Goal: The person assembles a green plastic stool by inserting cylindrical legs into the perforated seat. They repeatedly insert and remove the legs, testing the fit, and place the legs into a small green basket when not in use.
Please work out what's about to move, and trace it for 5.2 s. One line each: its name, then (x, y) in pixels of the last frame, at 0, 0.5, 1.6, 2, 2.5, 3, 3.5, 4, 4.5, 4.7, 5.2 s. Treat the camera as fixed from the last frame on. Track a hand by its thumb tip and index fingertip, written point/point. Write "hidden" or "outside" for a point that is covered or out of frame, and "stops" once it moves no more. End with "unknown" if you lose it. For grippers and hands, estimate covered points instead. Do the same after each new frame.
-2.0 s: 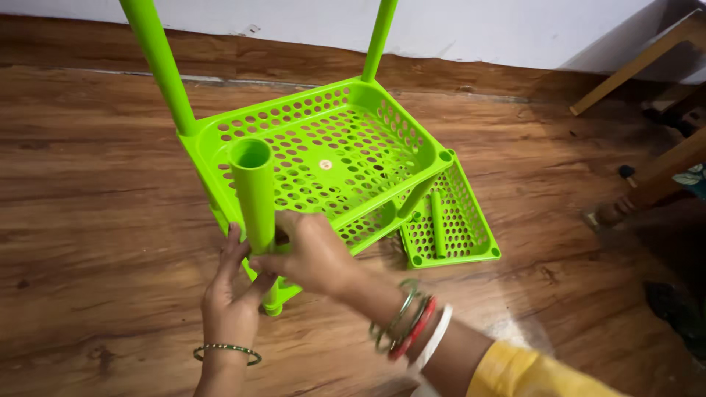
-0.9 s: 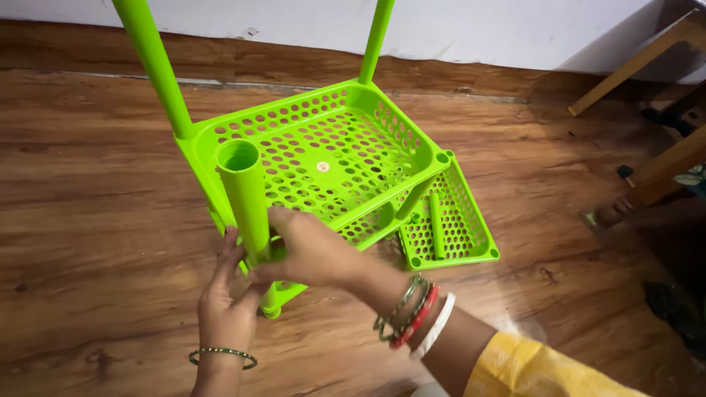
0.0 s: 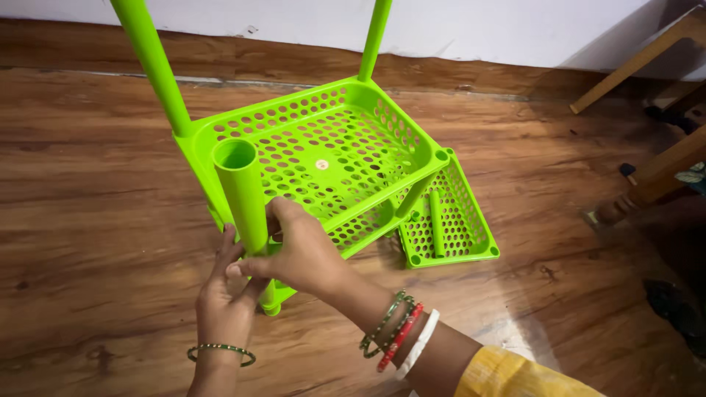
left hand: (268, 272)/(244, 235) (264, 271)/(227, 229) (266, 268)/(236, 230) (258, 272)/(231, 230) (261, 267)/(224, 224) (261, 266)/(228, 225) (262, 271)/(237, 227) (263, 271)/(241, 242) (257, 265)/(243, 230) (258, 275)/(235, 242) (259, 272)/(238, 231)
right hand: (238, 271)/(264, 226) (248, 268)/(243, 238) (247, 266)/(245, 234) (233, 266)/(256, 228) (243, 267)/(237, 232) (225, 259)/(248, 224) (235, 271)/(220, 218) (212, 248)/(227, 249) (209, 217)/(224, 211) (201, 232)/(219, 237) (205, 227)/(236, 226)

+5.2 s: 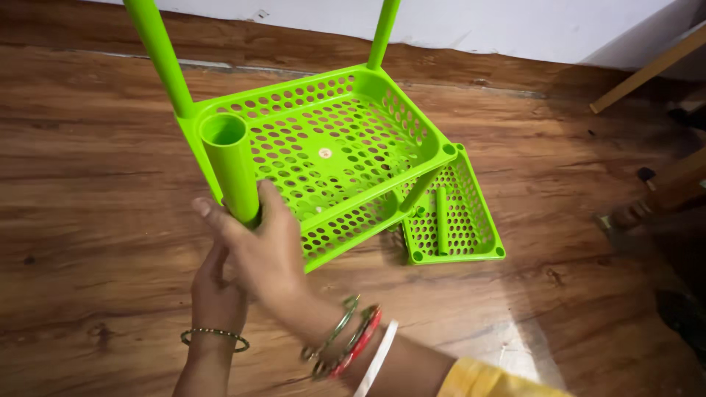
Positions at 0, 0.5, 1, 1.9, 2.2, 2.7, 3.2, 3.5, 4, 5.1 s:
green cylindrical leg: (236, 176) (232, 171) (237, 173) (240, 168) (239, 171) (247, 161) (245, 163) (246, 155) (262, 165) (248, 160)
left hand: (258, 255)/(239, 212) (265, 253)/(247, 226) (257, 255)/(234, 223) (261, 254)/(239, 221) (261, 258)/(237, 218) (263, 254)/(237, 215) (253, 259)/(234, 218) (263, 256)/(240, 214) (260, 260)/(246, 218) (267, 248)/(254, 225)
right hand: (203, 206)/(235, 207) (202, 235)/(227, 227) (195, 199)/(213, 212) (202, 235)/(231, 236) (207, 209)/(232, 201) (203, 233)/(231, 232) (216, 201)/(228, 188) (199, 212)/(231, 223) (211, 179)/(222, 205) (213, 213)/(215, 219)

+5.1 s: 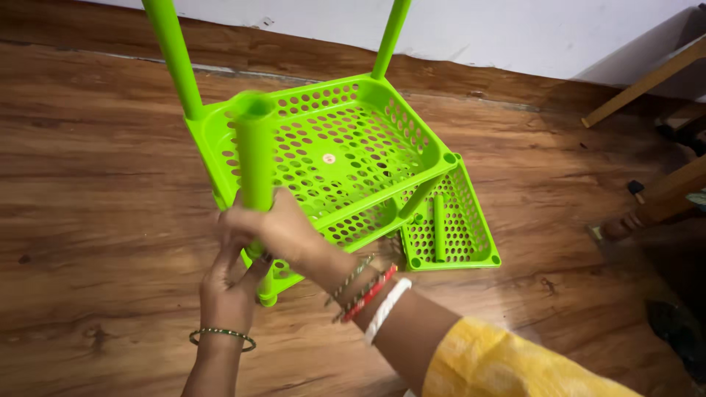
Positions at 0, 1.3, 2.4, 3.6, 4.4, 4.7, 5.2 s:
green cylindrical leg: (256, 165) (251, 174) (238, 177) (237, 183) (240, 182) (241, 180) (239, 175)
left hand: (270, 252)/(257, 229) (265, 256)/(250, 225) (263, 256)/(244, 220) (262, 257)/(230, 214) (258, 257)/(236, 218) (262, 257)/(228, 214) (264, 254)/(246, 219)
right hand: (221, 216)/(222, 223) (245, 244)/(261, 213) (250, 248)/(250, 212) (232, 255)/(260, 217) (231, 259)/(254, 210) (229, 246)/(260, 213) (245, 244)/(248, 217)

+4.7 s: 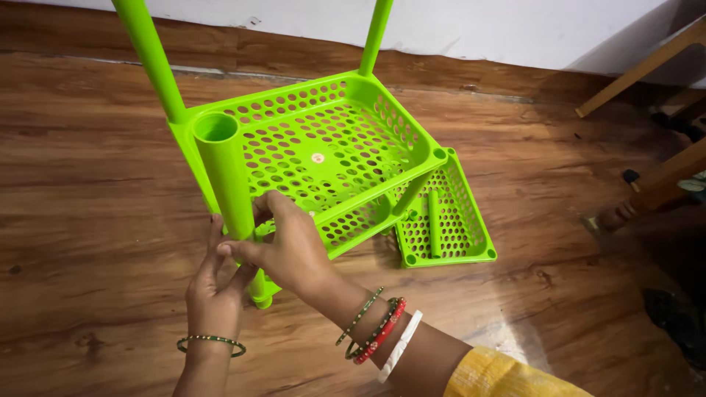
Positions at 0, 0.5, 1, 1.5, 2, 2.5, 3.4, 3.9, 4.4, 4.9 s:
green cylindrical leg: (229, 181) (228, 176) (231, 177) (225, 173) (244, 171) (241, 158) (259, 170) (297, 177) (373, 178) (450, 184)
left hand: (254, 259)/(219, 216) (257, 256)/(237, 221) (259, 257)/(221, 214) (258, 257)/(237, 219) (256, 259)/(231, 220) (256, 257)/(239, 222) (255, 262)/(240, 226) (254, 203)/(253, 181) (349, 201)/(332, 170) (424, 196)/(401, 178)
right hand: (220, 249)/(251, 215) (235, 247)/(239, 219) (225, 245)/(248, 210) (234, 242)/(230, 209) (231, 244)/(256, 208) (236, 237)/(248, 191) (269, 197)/(249, 179) (313, 202)/(286, 182) (390, 207)/(362, 184) (466, 210)/(440, 188)

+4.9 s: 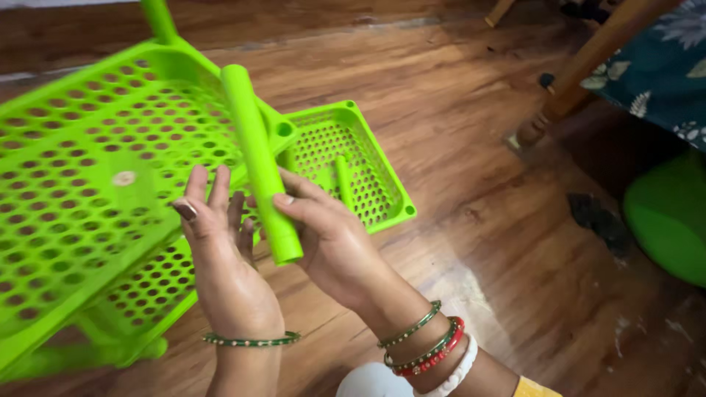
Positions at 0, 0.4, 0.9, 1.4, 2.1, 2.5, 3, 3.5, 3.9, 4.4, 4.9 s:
green perforated plastic rack: (121, 193) (121, 193) (121, 193) (121, 193) (121, 193) (165, 149) (141, 174) (120, 207) (113, 235) (101, 223) (101, 198)
green cylindrical leg: (260, 165) (367, 169) (367, 192) (363, 196) (352, 185) stops
left hand: (178, 211)/(198, 172) (269, 182)/(274, 163) (307, 187)/(302, 186) (311, 190)/(303, 191) (334, 184)/(329, 163) (257, 174)/(237, 138) (244, 197)/(214, 169) (239, 209)/(207, 192) (301, 255)/(251, 213) (246, 304)/(221, 248) (156, 355)/(138, 299)
right hand: (285, 198)/(263, 169) (386, 189)/(370, 174) (376, 205)/(373, 196) (366, 225)/(378, 202) (348, 145)/(336, 147) (271, 144)/(269, 114) (280, 175)/(280, 145) (274, 228)/(274, 203) (262, 218)/(229, 193) (240, 236)/(231, 233) (197, 301)/(171, 284)

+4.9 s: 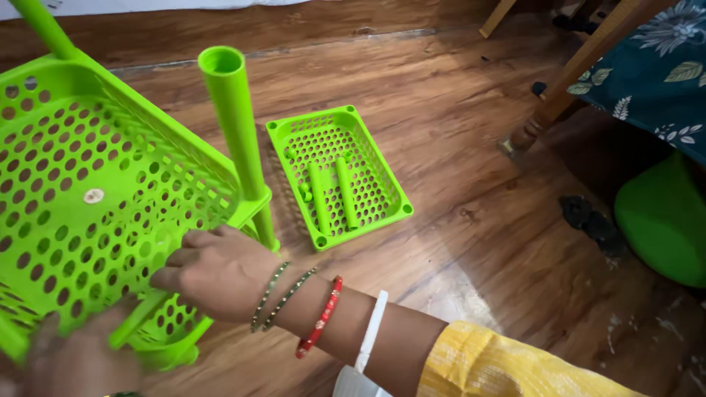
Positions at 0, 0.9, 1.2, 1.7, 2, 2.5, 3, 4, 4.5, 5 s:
green perforated plastic rack: (97, 201) (89, 226) (100, 220) (93, 221) (88, 219) (89, 220) (96, 214) (88, 223) (92, 215) (84, 218)
green cylindrical leg: (237, 124) (207, 185) (211, 188) (201, 175) (197, 176) (209, 179) (213, 177) (217, 176) (218, 176) (218, 169)
left hand: (148, 357)/(132, 301) (241, 258)/(224, 246) (247, 255)/(223, 246) (265, 253)/(228, 263) (251, 256)/(225, 259) (267, 256)/(224, 268) (236, 245)/(225, 241) (254, 255)/(214, 235) (257, 251)/(220, 240) (260, 251)/(210, 212)
right hand: (186, 302)/(162, 285) (191, 238)/(223, 198) (184, 225)/(197, 205) (186, 262)/(218, 247) (167, 228)/(186, 226) (196, 262)/(219, 249) (180, 213)/(198, 218) (199, 251)/(210, 244) (179, 225)/(206, 214) (188, 244)/(212, 240)

